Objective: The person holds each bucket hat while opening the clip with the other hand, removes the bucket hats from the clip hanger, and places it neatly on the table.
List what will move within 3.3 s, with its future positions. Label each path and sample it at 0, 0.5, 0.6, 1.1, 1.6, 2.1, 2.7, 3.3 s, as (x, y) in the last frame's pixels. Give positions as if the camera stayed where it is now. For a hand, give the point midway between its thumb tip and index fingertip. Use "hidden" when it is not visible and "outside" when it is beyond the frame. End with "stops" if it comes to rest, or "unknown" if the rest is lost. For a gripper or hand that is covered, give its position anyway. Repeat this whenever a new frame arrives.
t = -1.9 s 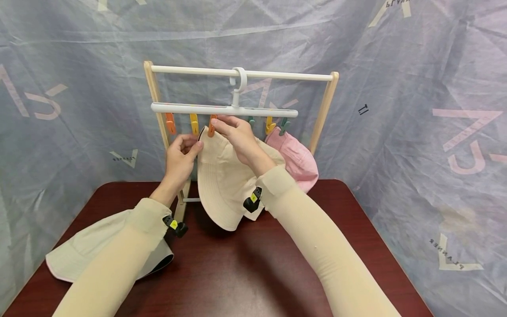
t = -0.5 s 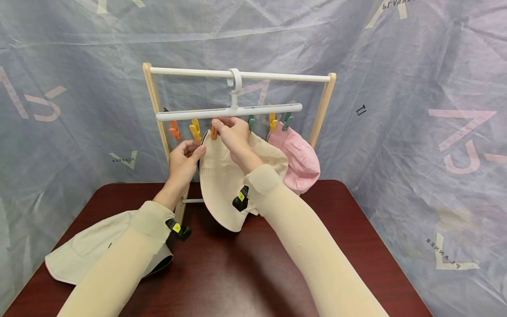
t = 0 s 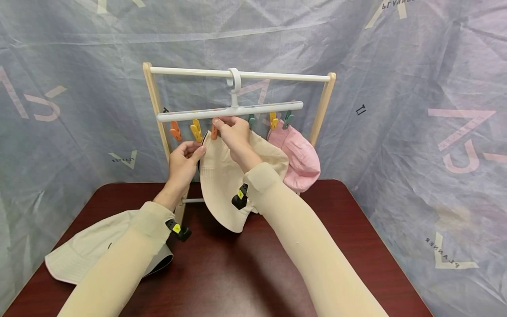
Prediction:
left hand: (204, 145) (205, 148) (205, 149) (204, 152) (202, 154) (200, 155) stops

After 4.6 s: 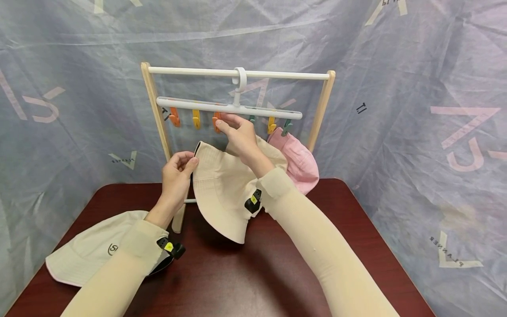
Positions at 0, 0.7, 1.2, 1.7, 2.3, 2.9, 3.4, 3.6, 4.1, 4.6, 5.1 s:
plain beige bucket hat: (223, 190) (225, 188) (226, 187) (224, 186) (225, 187) (223, 189) (222, 189) (221, 189) (218, 191) (216, 190) (213, 192)
left hand: (196, 157) (196, 155) (196, 155) (194, 157) (189, 159) (187, 161) (183, 164) (181, 164) (176, 165) (172, 169) (163, 175)
right hand: (217, 118) (237, 130) (266, 144) (277, 167) (272, 183) (264, 193) (258, 198) (254, 202) (252, 204) (255, 199) (254, 199)

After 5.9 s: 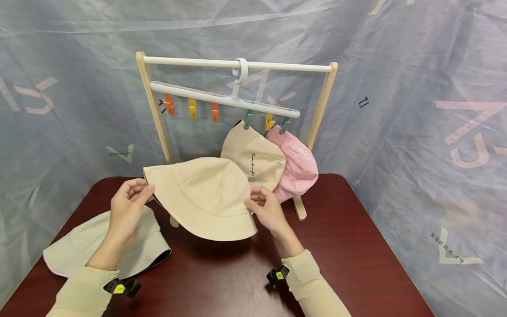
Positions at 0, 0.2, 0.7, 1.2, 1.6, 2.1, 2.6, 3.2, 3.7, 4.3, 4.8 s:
plain beige bucket hat: (204, 196) (202, 200) (196, 207) (191, 218) (190, 221) (192, 227) (196, 231) stops
left hand: (151, 185) (149, 191) (139, 205) (134, 223) (133, 228) (138, 233) (141, 234) (143, 235) (144, 234) (143, 233) (142, 229)
right hand: (245, 198) (243, 198) (238, 200) (231, 206) (229, 206) (229, 208) (231, 211) (232, 212) (233, 213) (234, 213) (237, 212)

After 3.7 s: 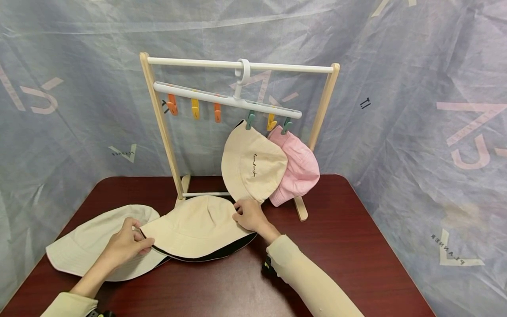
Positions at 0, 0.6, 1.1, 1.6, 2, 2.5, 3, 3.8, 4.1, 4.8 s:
left hand: (147, 233) (145, 232) (144, 228) (148, 215) (156, 203) (172, 187) (188, 174) (212, 152) (219, 144) (227, 133)
right hand: (234, 213) (236, 213) (239, 211) (243, 204) (249, 192) (258, 175) (266, 159) (268, 139) (266, 134) (263, 128)

